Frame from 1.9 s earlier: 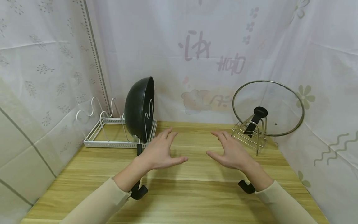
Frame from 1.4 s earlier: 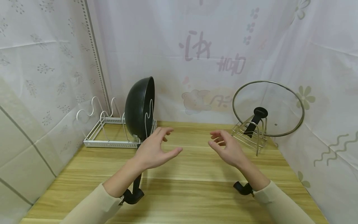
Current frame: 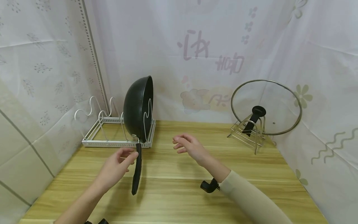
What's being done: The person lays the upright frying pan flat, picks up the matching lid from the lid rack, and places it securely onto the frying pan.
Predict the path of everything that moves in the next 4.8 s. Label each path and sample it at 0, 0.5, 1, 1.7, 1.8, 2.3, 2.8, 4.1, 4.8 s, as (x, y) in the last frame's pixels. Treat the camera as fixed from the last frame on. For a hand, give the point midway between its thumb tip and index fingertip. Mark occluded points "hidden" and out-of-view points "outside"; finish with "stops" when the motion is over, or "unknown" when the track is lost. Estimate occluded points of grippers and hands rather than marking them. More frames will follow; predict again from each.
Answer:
black frying pan: (138, 113) (138, 113) (138, 113) (138, 111) (138, 112) (138, 112) (140, 111) (139, 102) (138, 93)
left hand: (131, 152) (139, 167) (139, 171) (140, 175) (140, 175) (138, 177) (138, 178) (139, 175) (139, 172)
right hand: (169, 140) (147, 143) (130, 145) (127, 144) (127, 144) (128, 146) (129, 146) (129, 142) (127, 137)

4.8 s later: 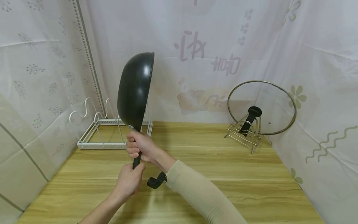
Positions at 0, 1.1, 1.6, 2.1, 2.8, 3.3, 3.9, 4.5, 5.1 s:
black frying pan: (135, 95) (136, 78) (139, 71) (149, 73) (164, 79) (174, 88) (186, 96) (193, 101) (195, 106)
left hand: (136, 174) (138, 168) (142, 167) (149, 168) (161, 172) (169, 174) (173, 176) (171, 175) (169, 173)
right hand: (124, 139) (125, 133) (130, 130) (138, 131) (153, 133) (161, 135) (168, 136) (173, 135) (173, 135)

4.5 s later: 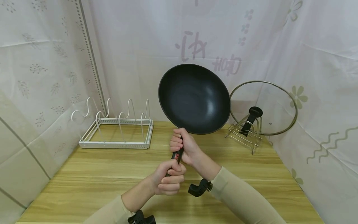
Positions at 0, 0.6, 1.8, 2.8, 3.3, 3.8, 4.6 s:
black frying pan: (194, 101) (195, 106) (193, 112) (191, 115) (192, 116) (191, 118) (191, 120)

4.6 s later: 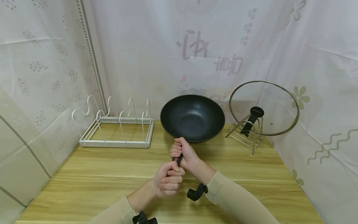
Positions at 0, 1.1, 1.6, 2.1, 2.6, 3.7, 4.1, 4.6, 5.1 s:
black frying pan: (192, 120) (192, 123) (192, 124) (194, 126) (196, 127) (198, 128) stops
left hand: (170, 174) (168, 175) (170, 175) (172, 176) (174, 175) (175, 173) (175, 172) (177, 171) (181, 169)
right hand: (173, 143) (172, 146) (173, 146) (175, 147) (178, 148) (179, 147) (179, 146) (177, 146) (177, 150)

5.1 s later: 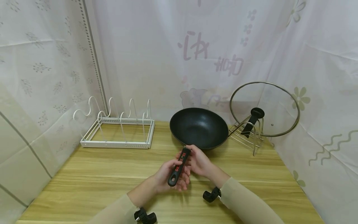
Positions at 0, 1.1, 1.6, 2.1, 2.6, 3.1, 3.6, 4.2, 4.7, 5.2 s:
left hand: (181, 169) (166, 168) (162, 168) (159, 169) (155, 164) (154, 157) (166, 158) (179, 162) stops
right hand: (178, 151) (192, 157) (198, 159) (205, 158) (217, 149) (230, 137) (230, 134) (225, 133) stops

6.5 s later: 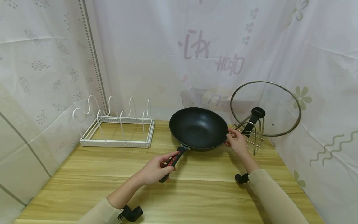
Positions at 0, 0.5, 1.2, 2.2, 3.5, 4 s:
left hand: (172, 160) (170, 160) (167, 157) (160, 153) (150, 148) (149, 147)
right hand: (224, 132) (224, 133) (223, 134) (221, 136) (218, 140) (218, 141)

